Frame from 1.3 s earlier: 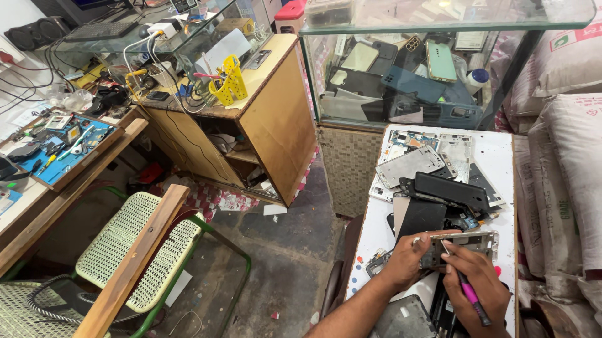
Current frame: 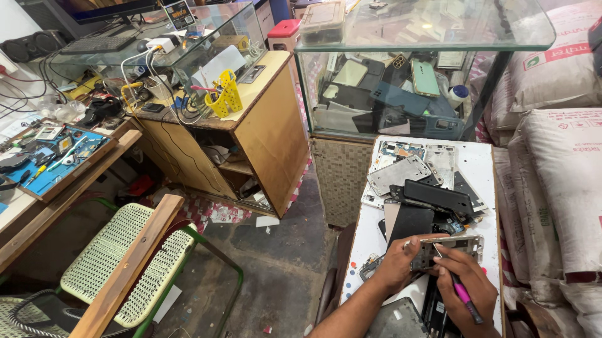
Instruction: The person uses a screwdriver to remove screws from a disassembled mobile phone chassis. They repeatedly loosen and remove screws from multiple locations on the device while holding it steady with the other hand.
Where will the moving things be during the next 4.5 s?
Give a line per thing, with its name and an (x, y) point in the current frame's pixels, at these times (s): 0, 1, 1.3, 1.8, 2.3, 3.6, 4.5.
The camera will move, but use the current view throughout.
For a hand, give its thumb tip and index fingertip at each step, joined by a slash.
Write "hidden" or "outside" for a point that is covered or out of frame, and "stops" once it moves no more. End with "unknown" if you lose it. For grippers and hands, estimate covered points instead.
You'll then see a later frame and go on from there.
pink and black screwdriver: (461, 291) (460, 294) (461, 295) (462, 293) (461, 294) (457, 296) (471, 299)
right hand: (441, 268)/(438, 257) (439, 271)/(439, 260) (440, 271)/(439, 261) (443, 270)/(440, 259) (442, 270)/(442, 260) (439, 272)/(437, 264) (449, 279)/(448, 260)

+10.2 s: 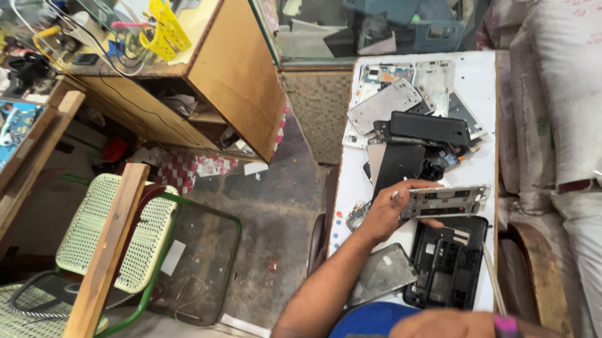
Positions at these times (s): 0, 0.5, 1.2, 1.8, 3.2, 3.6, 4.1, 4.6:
silver phone chassis: (446, 203) (444, 197) (449, 195) (453, 196) (440, 184) stops
pink and black screwdriver: hidden hidden outside (553, 232) (439, 228) (453, 226) (449, 228) (442, 233)
left hand: (400, 190)/(436, 188) (398, 185)/(434, 182) (405, 184)/(438, 181) (410, 187)/(442, 181) (395, 177)/(427, 167) stops

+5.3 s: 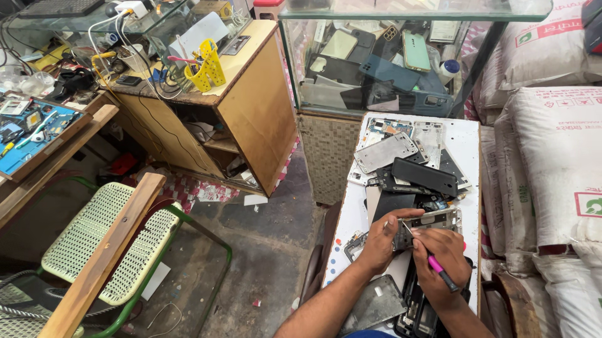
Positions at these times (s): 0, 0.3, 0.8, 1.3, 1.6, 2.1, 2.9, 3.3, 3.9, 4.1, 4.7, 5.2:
silver phone chassis: (426, 229) (427, 229) (426, 228) (429, 232) (434, 236) (437, 239) (433, 239) (432, 237) stops
pink and black screwdriver: (434, 262) (436, 261) (435, 258) (428, 270) (431, 274) (437, 280) (443, 277) (444, 277) (439, 272) stops
left hand: (390, 217)/(418, 215) (391, 217)/(418, 214) (390, 218)/(419, 215) (393, 221)/(420, 218) (396, 225)/(420, 223) (395, 228)/(421, 226) (392, 225)/(417, 224) (394, 224)/(416, 223) (402, 225)/(418, 221) stops
right hand: (416, 238)/(417, 234) (420, 238)/(421, 235) (419, 237)/(418, 232) (410, 241)/(412, 235) (413, 244)/(417, 237) (418, 247)/(423, 239) (422, 248)/(427, 239) (423, 247)/(428, 239) (419, 247)/(425, 233) stops

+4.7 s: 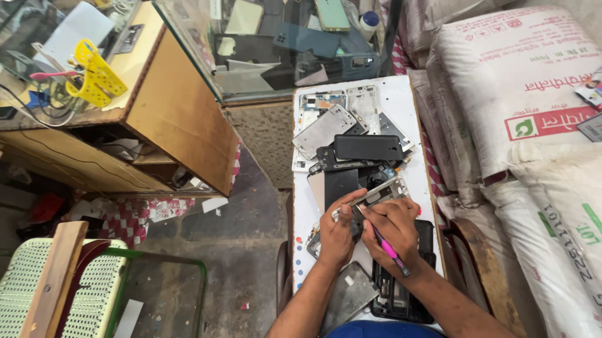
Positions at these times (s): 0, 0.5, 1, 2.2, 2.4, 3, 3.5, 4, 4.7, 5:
right hand: (364, 222)/(363, 207) (366, 220)/(362, 207) (369, 221)/(364, 205) (370, 221)/(370, 213) (371, 221)/(370, 213) (371, 224)/(374, 221) stops

